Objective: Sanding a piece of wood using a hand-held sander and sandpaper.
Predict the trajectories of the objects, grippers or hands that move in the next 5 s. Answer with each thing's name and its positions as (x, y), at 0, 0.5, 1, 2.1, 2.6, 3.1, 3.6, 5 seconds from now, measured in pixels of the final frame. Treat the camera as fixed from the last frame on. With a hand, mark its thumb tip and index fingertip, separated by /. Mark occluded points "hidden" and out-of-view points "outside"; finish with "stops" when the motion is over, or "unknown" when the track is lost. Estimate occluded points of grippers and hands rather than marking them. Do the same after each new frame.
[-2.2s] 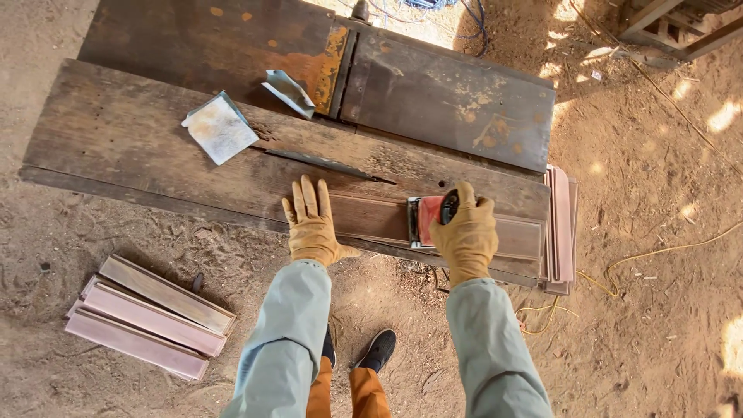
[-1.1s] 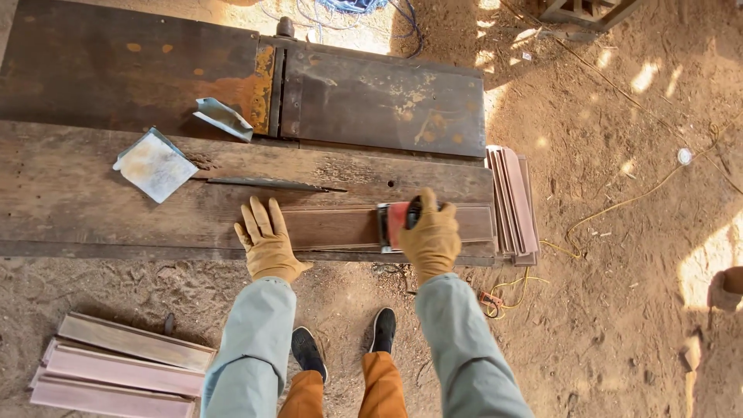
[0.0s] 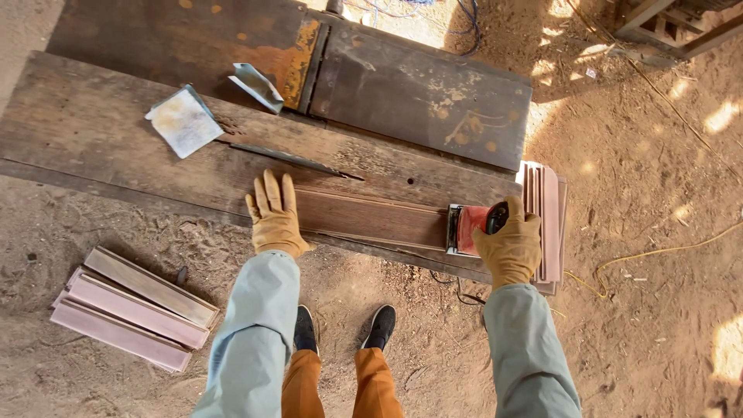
red hand-held electric sander: (476, 226) (383, 211) (318, 200) (492, 235) (545, 245) (580, 339) (562, 363) (581, 343)
brown wooden plank with grooved edges: (387, 224) (383, 223) (386, 220) (391, 228) (390, 228) (379, 233) (374, 251) (395, 216)
left hand: (317, 251)/(281, 172) (313, 249)/(276, 171) (282, 216)/(286, 168) (320, 254)/(279, 177) (385, 270)/(361, 195) (404, 262)/(416, 207) (404, 278)/(406, 222) (351, 228)/(350, 237)
right hand: (479, 231)/(504, 201) (385, 210)/(408, 177) (312, 190)/(334, 170) (496, 233)/(518, 209) (550, 248)/(570, 224) (581, 345)/(609, 325) (562, 365)/(596, 346) (580, 345)/(619, 323)

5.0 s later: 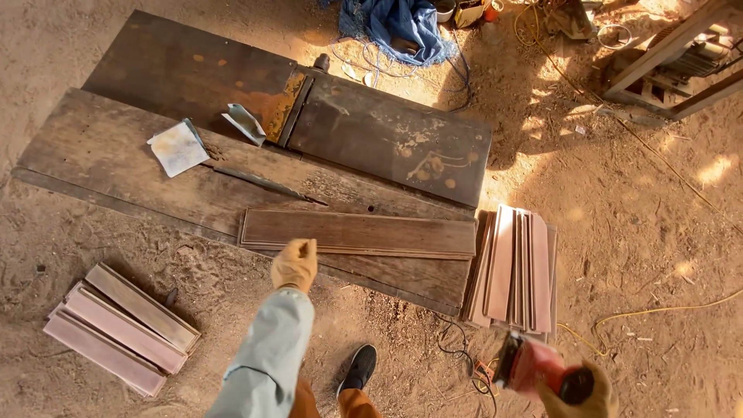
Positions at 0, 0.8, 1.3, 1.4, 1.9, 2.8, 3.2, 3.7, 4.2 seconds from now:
red hand-held electric sander: (540, 370) (438, 217) (429, 216) (421, 215) (333, 200) (439, 211) (462, 212) (424, 210) (346, 202)
brown wooden plank with grooved edges: (358, 235) (345, 223) (341, 223) (341, 222) (353, 220) (344, 217) stops
left hand: (314, 243)/(314, 252) (284, 211)/(271, 193) (284, 211)/(275, 195) (283, 210)/(274, 195) (285, 209)/(275, 195) (283, 209)/(274, 192) (283, 209)/(274, 193) (281, 213)/(272, 197) (277, 212)/(267, 193)
right hand: (539, 374)/(578, 350) (438, 225)/(459, 193) (430, 221)/(450, 191) (421, 219)/(441, 190) (334, 204)/(350, 175) (442, 216)/(460, 190) (465, 218)/(487, 189) (426, 217)/(443, 187) (348, 206)/(364, 174)

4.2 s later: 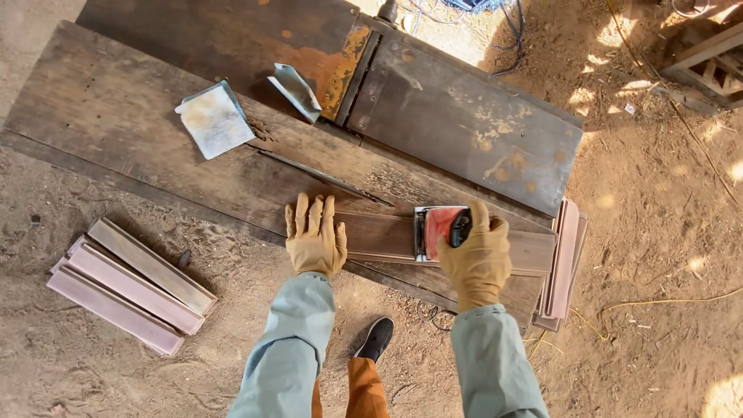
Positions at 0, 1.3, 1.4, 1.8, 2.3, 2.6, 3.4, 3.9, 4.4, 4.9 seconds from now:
red hand-held electric sander: (442, 232) (512, 240) (522, 242) (556, 245) (542, 247) (511, 244) (390, 229) (482, 237) (556, 246) (520, 243)
right hand: (444, 237)/(470, 202) (513, 246)/(541, 218) (526, 246)/(557, 218) (559, 248)/(593, 225) (545, 249)/(576, 225) (513, 248)/(545, 219) (387, 228)/(412, 202) (486, 245)/(512, 212) (557, 250)/(590, 227) (524, 246)/(553, 222)

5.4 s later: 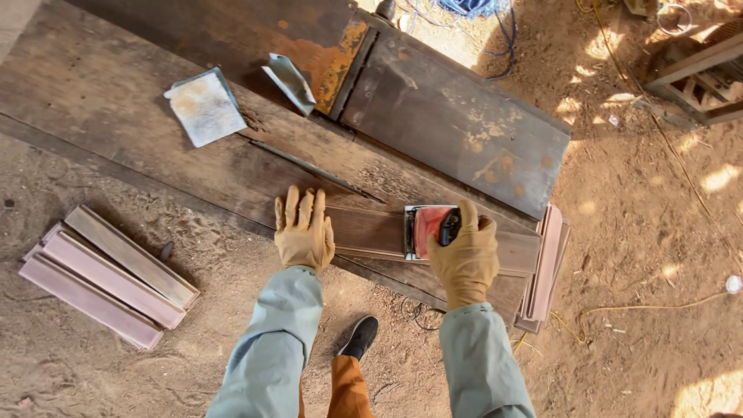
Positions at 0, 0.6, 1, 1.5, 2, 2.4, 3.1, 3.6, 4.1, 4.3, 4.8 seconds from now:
red hand-held electric sander: (432, 231) (377, 222) (422, 228) (518, 245) (545, 246) (513, 243) (401, 225) (407, 229) (514, 245) (538, 247) (509, 239)
right hand: (433, 236)/(461, 200) (375, 224)/(400, 197) (422, 234)/(444, 202) (522, 250)/(552, 225) (546, 251)/(580, 226) (517, 248)/(546, 222) (404, 229)/(430, 193) (409, 235)/(431, 201) (518, 248)/(548, 226) (540, 250)/(577, 227) (510, 242)/(541, 220)

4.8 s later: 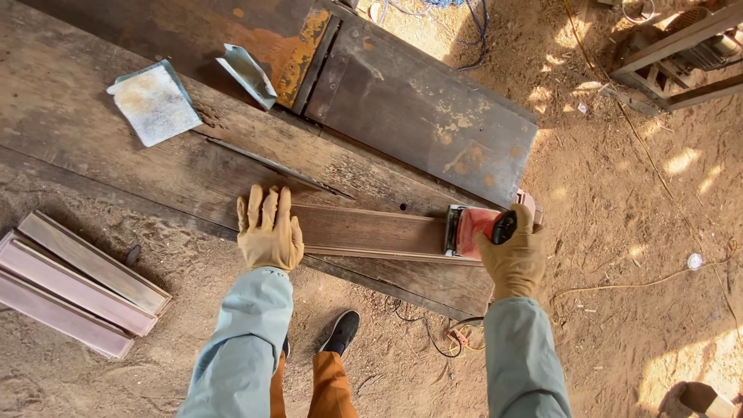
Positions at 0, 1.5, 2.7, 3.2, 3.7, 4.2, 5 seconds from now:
red hand-held electric sander: (478, 230) (423, 227) (509, 241) (502, 239) (455, 231) (374, 224) (326, 222)
right hand: (480, 233)/(508, 210) (427, 232)/(452, 202) (512, 243)/(545, 220) (503, 241)/(538, 218) (457, 236)/(485, 206) (375, 228)/(400, 190) (324, 234)/(348, 194)

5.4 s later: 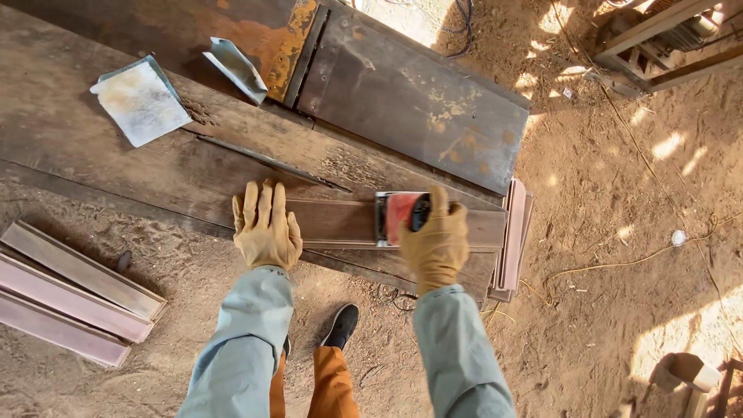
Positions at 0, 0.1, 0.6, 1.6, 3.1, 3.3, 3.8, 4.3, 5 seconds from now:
red hand-held electric sander: (403, 216) (427, 216) (504, 226) (458, 221) (366, 215) (417, 219) (497, 231) (510, 227) (423, 223)
right hand: (406, 224)/(428, 187) (432, 223)/(455, 190) (504, 228)/(536, 203) (459, 222)/(487, 193) (364, 213)/(387, 192) (423, 226)/(445, 195) (500, 234)/(530, 209) (514, 231)/(545, 205) (424, 225)/(448, 194)

